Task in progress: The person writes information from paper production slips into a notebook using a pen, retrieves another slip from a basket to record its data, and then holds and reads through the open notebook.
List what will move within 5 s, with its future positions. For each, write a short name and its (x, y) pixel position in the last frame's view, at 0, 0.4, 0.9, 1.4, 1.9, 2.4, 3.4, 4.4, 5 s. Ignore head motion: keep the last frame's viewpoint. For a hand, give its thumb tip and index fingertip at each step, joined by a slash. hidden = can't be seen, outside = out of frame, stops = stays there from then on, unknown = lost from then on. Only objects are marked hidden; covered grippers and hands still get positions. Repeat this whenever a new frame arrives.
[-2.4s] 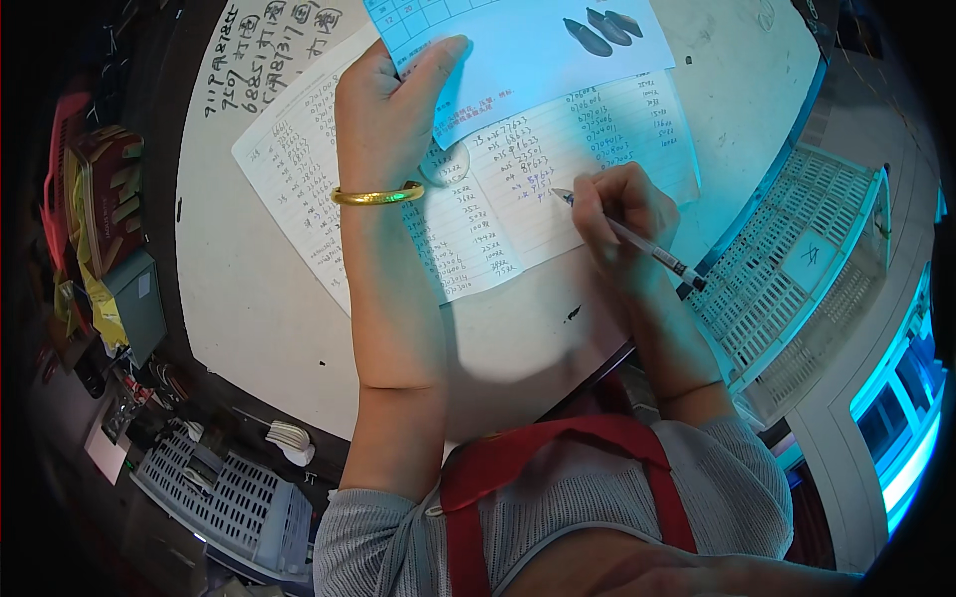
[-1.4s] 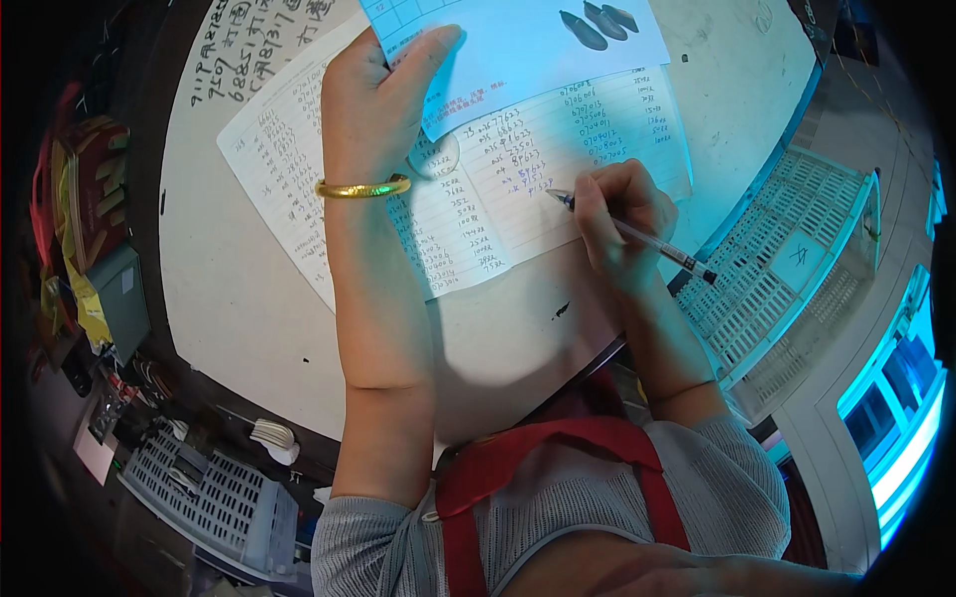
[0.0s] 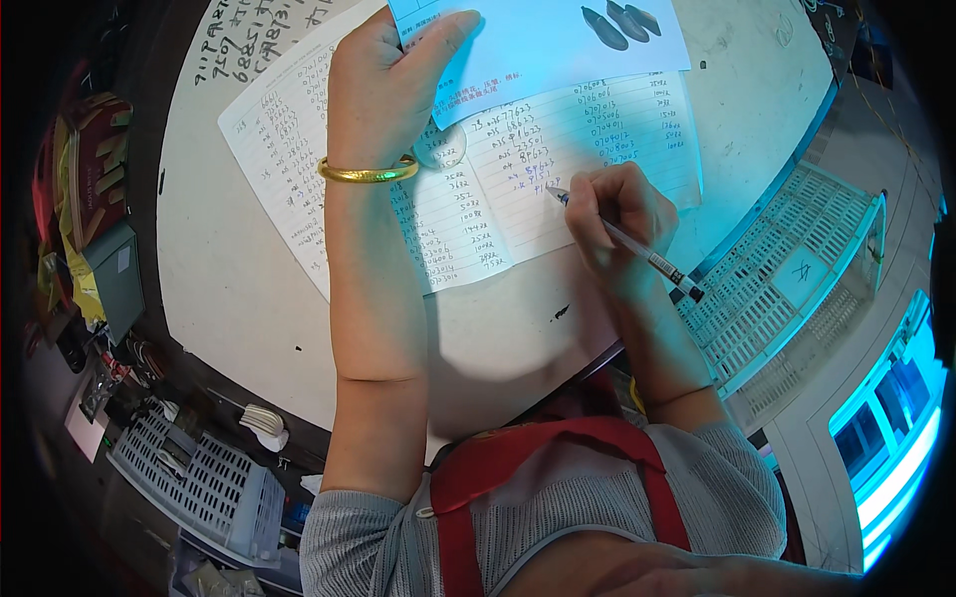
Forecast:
clear ballpoint pen: (630, 243) (664, 251) (689, 128) (504, 446) hidden hidden hidden (505, 460) (461, 540)
paper slip with shoe picture: (541, 42) (553, 38) (273, 468) (476, 438) (459, 328) (415, 317) hidden hidden hidden
blue basket of black pieces: hidden hidden (443, 456) (443, 456) (440, 449) (458, 432) (448, 425) (419, 470) (419, 470)
left hand: (469, 21)/(458, 13) (487, 19)/(473, 13) (228, 529)/(215, 505) (495, 474)/(493, 461) (498, 485)/(494, 485) (497, 480)/(498, 477) (492, 446)/(489, 437) (469, 467)/(484, 443) (463, 551)/(447, 530)
right hand: (576, 180)/(597, 202) (610, 187)/(622, 205) (644, 79)/(646, 109) (505, 465)/(502, 446) (464, 318)/(464, 309) (459, 307)/(457, 285) (510, 280)/(502, 261) (504, 466)/(497, 460) (468, 545)/(462, 539)

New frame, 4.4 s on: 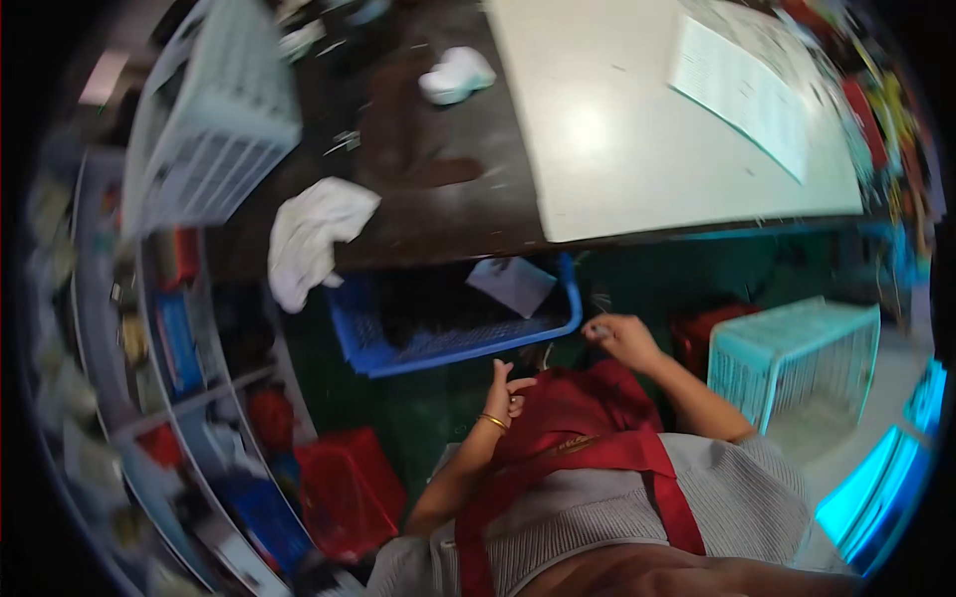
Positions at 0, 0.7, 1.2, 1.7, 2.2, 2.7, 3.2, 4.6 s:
open lined notebook: (739, 97) (739, 97) (739, 97) (749, 98) hidden (149, 468) (184, 399) (137, 209)
clear ballpoint pen: (600, 330) (400, 443) (806, 202) (797, 149) (754, 181) (228, 468) (196, 368) (160, 246)
left hand: (493, 361)/(509, 365) (395, 457)/(393, 415) (528, 287)/(535, 290) (667, 91)/(655, 84) (736, 129)/(749, 164) (298, 455)/(352, 459) (224, 453)/(227, 440) (135, 241)/(142, 233)
right hand: (591, 340)/(584, 331) (401, 461)/(399, 445) (774, 211)/(775, 208) (783, 154)/(791, 163) unknown

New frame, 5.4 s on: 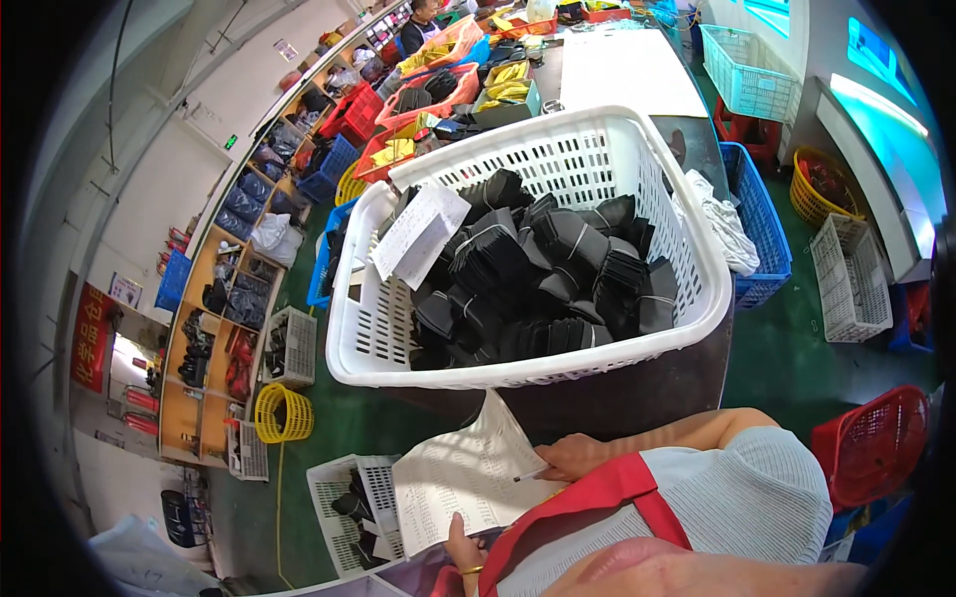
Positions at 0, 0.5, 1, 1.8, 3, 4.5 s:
open lined notebook: (471, 478) (468, 481) (473, 485) (483, 483) (513, 493) (382, 335)
clear ballpoint pen: (530, 475) (530, 475) (535, 474) (544, 466) (741, 354) (434, 327)
left hand: (453, 515)/(457, 510) (457, 522)/(459, 516) (464, 526)/(464, 520) (468, 526)/(476, 524) (494, 532)/(495, 527) (345, 359)/(353, 364)
right hand: (540, 480)/(546, 462) (538, 480)/(547, 463) (545, 478)/(553, 463) (551, 473)/(558, 459) (755, 371)/(756, 375) (416, 334)/(433, 335)

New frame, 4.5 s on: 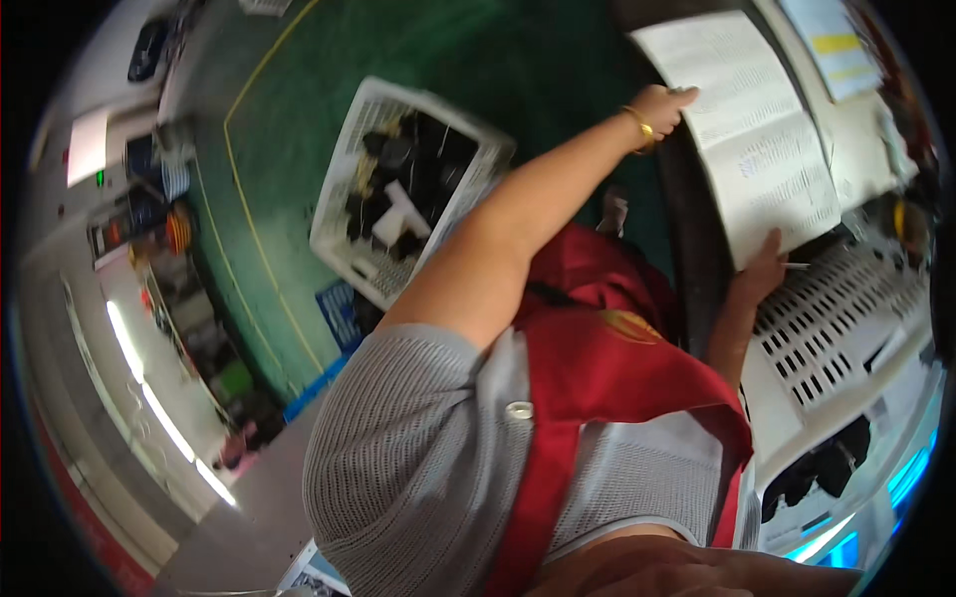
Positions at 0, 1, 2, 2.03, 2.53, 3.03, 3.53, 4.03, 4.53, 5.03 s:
open lined notebook: (744, 137) hidden (732, 122) stops
clear ballpoint pen: (789, 266) (565, 184) outside outside outside outside hidden (844, 124) (688, 247) (722, 189)
white production slip with printed table: hidden (391, 212) (343, 53) (350, 34) outside outside hidden outside (779, 105) (778, 100)
left hand: (694, 103)/(687, 117) (446, 212)/(453, 209) (316, 69)/(319, 68) (317, 51)/(321, 50) outside outside unknown
right hand: (774, 231)/(768, 233) (559, 191)/(565, 198) outside/(389, 5) outside outside outside unknown

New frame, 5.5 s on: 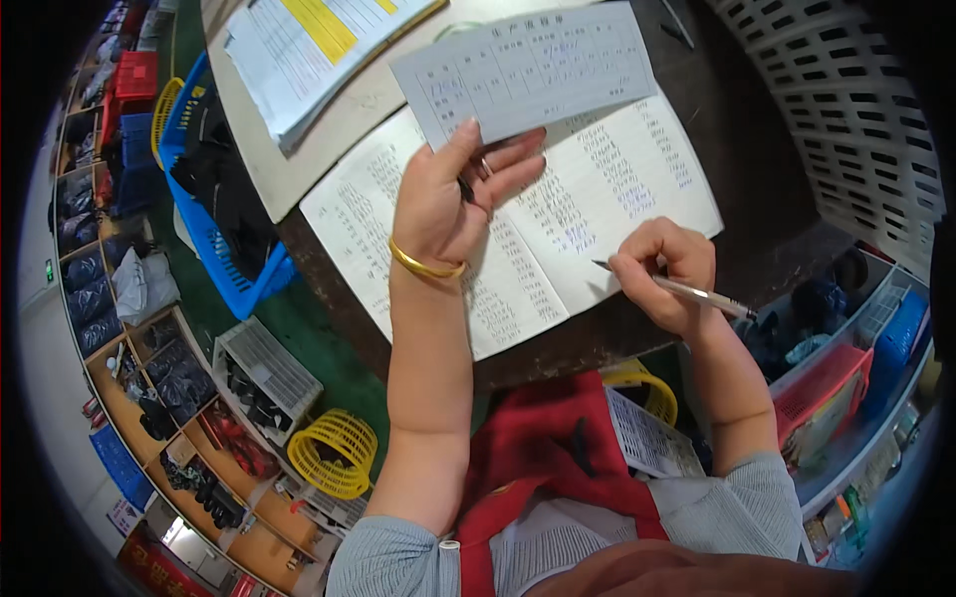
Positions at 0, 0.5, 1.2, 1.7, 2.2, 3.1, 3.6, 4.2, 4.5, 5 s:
clear ballpoint pen: (675, 288) (682, 274) (664, 276) (689, 268) (661, 275) (666, 272) (669, 280) (670, 273) (719, 243) (712, 251)
white production slip with printed table: (523, 75) (493, 99) (530, 85) (525, 94) (535, 113) (528, 97) (533, 118) (530, 110) (530, 84) (533, 83)
black pen cap: (465, 188) (465, 186) (482, 195) (478, 194) (484, 194) (482, 195) (482, 195) (480, 189) (481, 200) (478, 199)
left hand: (469, 122)/(501, 115) (467, 116)/(507, 103) (485, 123)/(521, 104) (481, 121)/(515, 100) (489, 126)/(520, 102) (484, 123)/(520, 104) (488, 126)/(519, 101) (484, 123)/(519, 97) (483, 132)/(516, 109) unknown
right hand: (613, 266)/(634, 270) (613, 245)/(636, 250) (601, 244)/(623, 256) (616, 235)/(638, 245) (596, 243)/(621, 255) (604, 236)/(627, 251) (610, 235)/(631, 248) (620, 225)/(637, 241) (671, 203)/(681, 221) (664, 204)/(679, 221)

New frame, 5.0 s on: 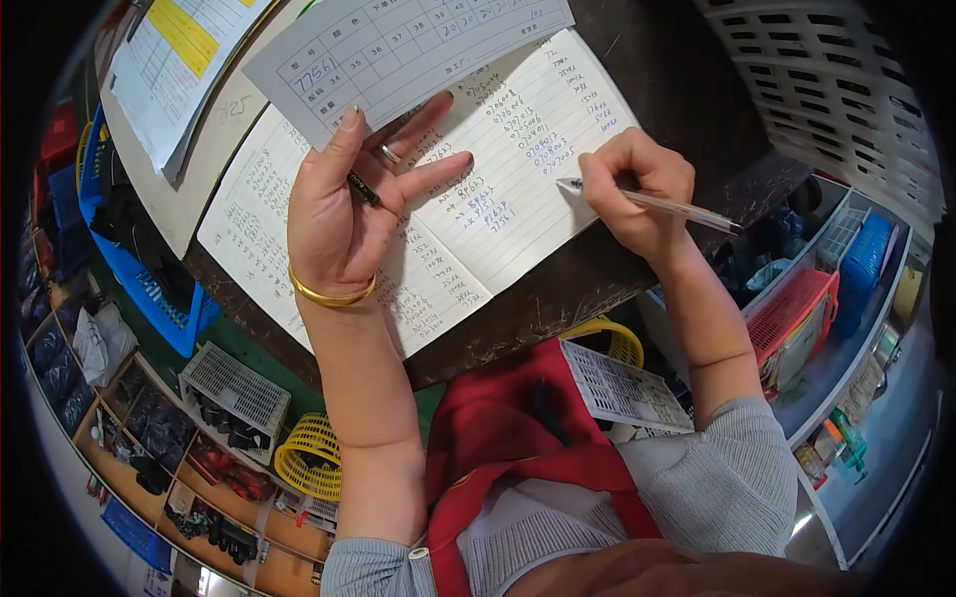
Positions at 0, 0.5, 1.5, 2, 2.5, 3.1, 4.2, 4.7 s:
clear ballpoint pen: (653, 203) (644, 205) (659, 192) (661, 199) (665, 185) (667, 195) (694, 161) (695, 159)
right hand: (588, 157)/(609, 174) (578, 166)/(603, 180) (592, 150)/(615, 167) (593, 157)/(616, 174) (599, 141)/(619, 160) (607, 144)/(624, 164) (637, 117)/(650, 144) (641, 114)/(653, 143)

